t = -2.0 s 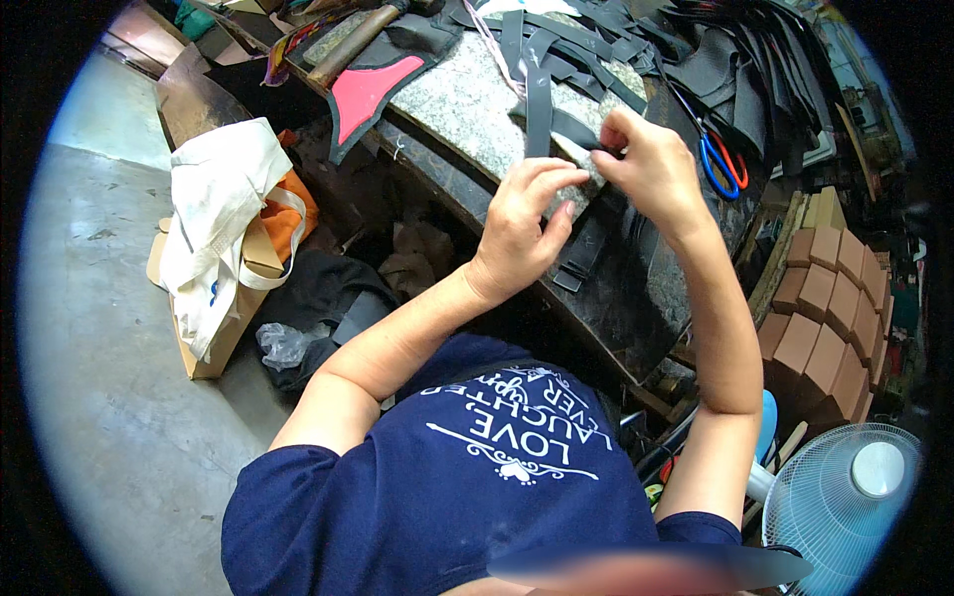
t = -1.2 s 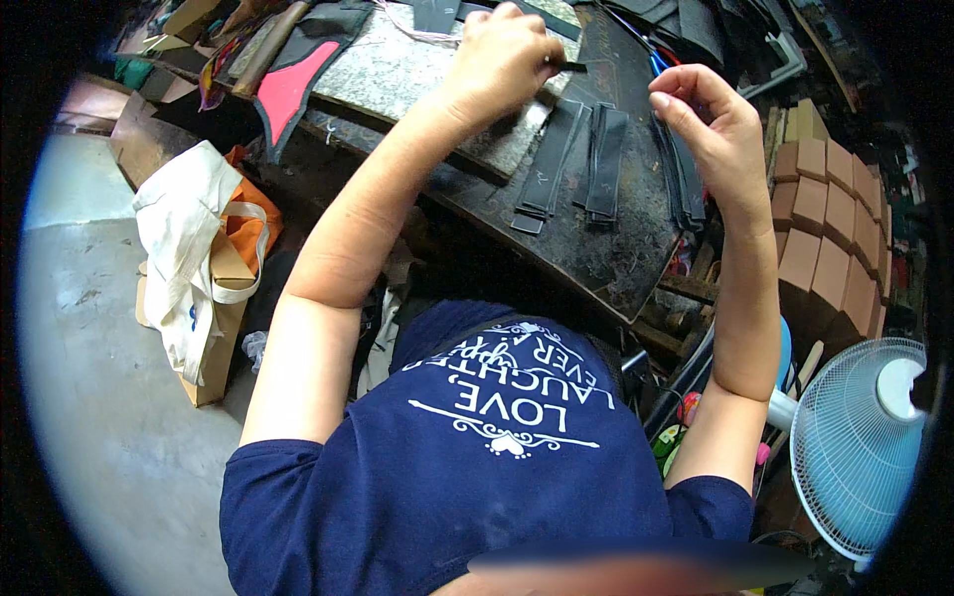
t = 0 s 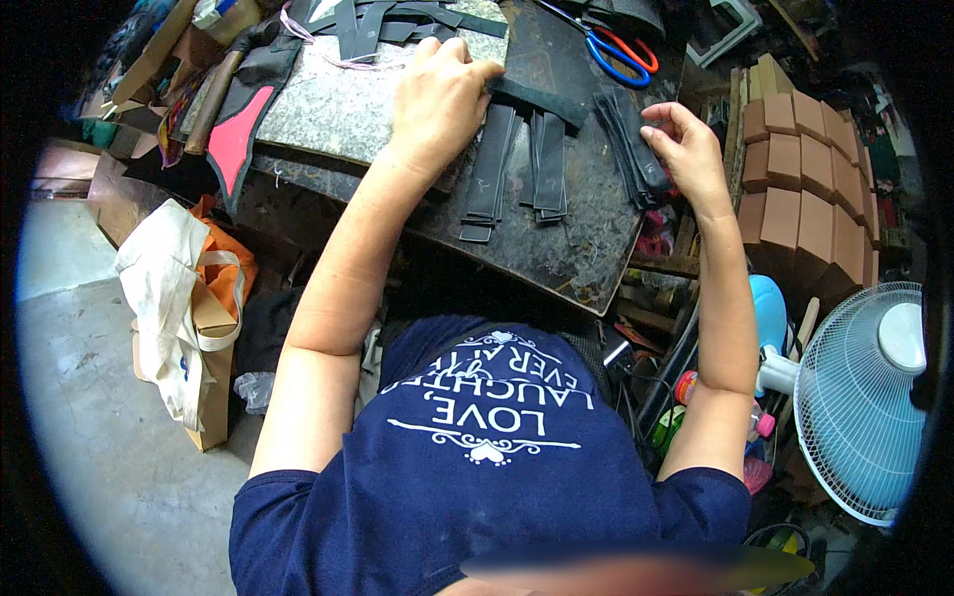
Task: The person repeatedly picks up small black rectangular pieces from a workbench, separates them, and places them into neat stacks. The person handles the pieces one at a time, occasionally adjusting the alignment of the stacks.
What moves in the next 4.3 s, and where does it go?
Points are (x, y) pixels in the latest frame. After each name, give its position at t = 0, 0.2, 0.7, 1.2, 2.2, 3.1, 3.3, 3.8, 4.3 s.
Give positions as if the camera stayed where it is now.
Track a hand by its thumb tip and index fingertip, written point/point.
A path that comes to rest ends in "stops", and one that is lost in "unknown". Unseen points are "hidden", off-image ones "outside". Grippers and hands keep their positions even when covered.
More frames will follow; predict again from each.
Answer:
black rectangular strip: (537, 98) (535, 93) (525, 95) (537, 141) (545, 158) stops
black rectangular strip: hidden hidden hidden hidden hidden hidden (421, 24) (445, 1) (434, 138)
left hand: (480, 89)/(497, 70) (486, 75)/(497, 62) (498, 81)/(499, 40) (498, 207)/(520, 191) (471, 222)/(501, 170) (498, 230)/(493, 190) (479, 218)/(483, 190) (442, 178)/(451, 151) (432, 138)/(455, 126)
right hand: (642, 132)/(643, 117) (653, 111)/(649, 103) (541, 134)/(551, 113) (576, 113)/(552, 95) (547, 81)/(529, 61) (460, 36)/(460, 11) (444, 42)/(443, 26) outside (456, 191)/(476, 149)

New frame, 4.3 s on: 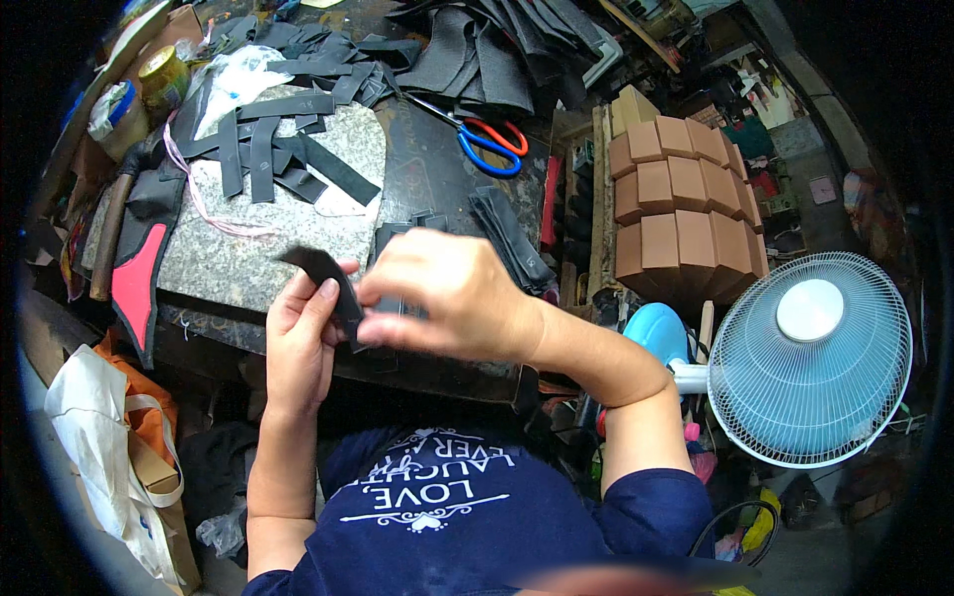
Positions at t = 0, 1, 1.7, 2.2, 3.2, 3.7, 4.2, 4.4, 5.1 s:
black rectangular strip: (331, 283) (401, 368) (421, 297) (395, 272) (393, 280) stops
black rectangular strip: hidden hidden hidden hidden (276, 175) (524, 190) (513, 233) (515, 230) (453, 315)
left hand: (326, 275)/(345, 257) (414, 352)/(409, 350) (406, 349)/(388, 349) (392, 325)/(381, 294) (398, 330)/(404, 302) (385, 328)/(392, 305) (379, 329)/(389, 304) (380, 329)/(390, 305) (459, 300)/(469, 281)
right hand: (364, 340)/(374, 294) (421, 332)/(417, 320) (446, 249)/(449, 240) (420, 230)/(431, 220) (306, 190)/(294, 182) (581, 167)/(564, 146) (547, 280)/(537, 265) (551, 270)/(544, 256) (495, 391)/(494, 357)

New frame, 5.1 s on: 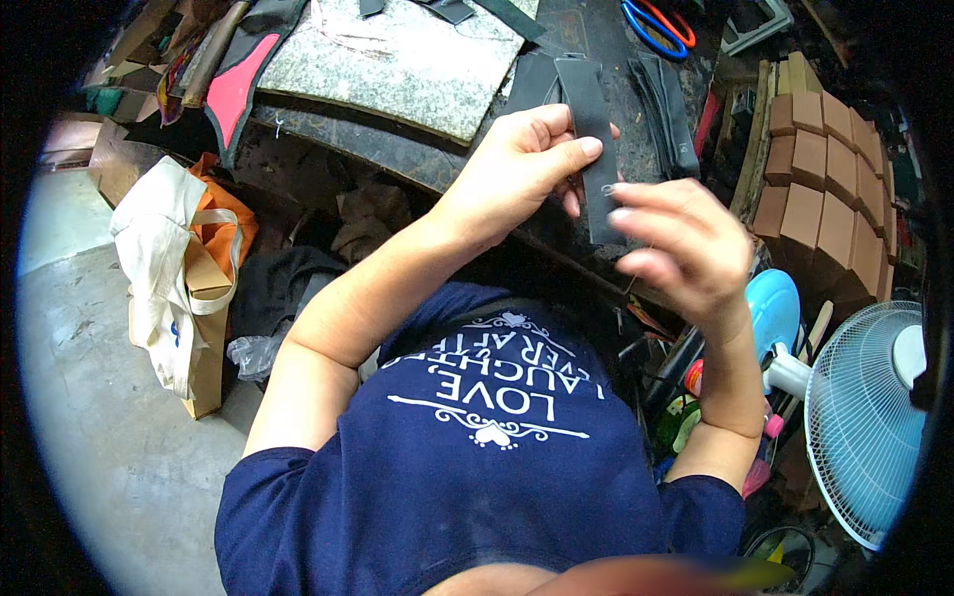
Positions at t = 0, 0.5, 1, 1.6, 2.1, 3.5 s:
black rectangular strip: (592, 149) (622, 190) (699, 137) (678, 118) (676, 119) (660, 93)
left hand: (602, 142)/(616, 133) (626, 190)/(630, 190) (568, 208)/(587, 196) (479, 113)/(490, 95) (479, 119)/(493, 103) (416, 27)/(411, 17)
right hand: (615, 259)/(626, 217) (635, 150)/(632, 155) (720, 106)/(713, 114) (684, 90)/(680, 96) (679, 94)/(679, 100) (580, 152)/(563, 133)

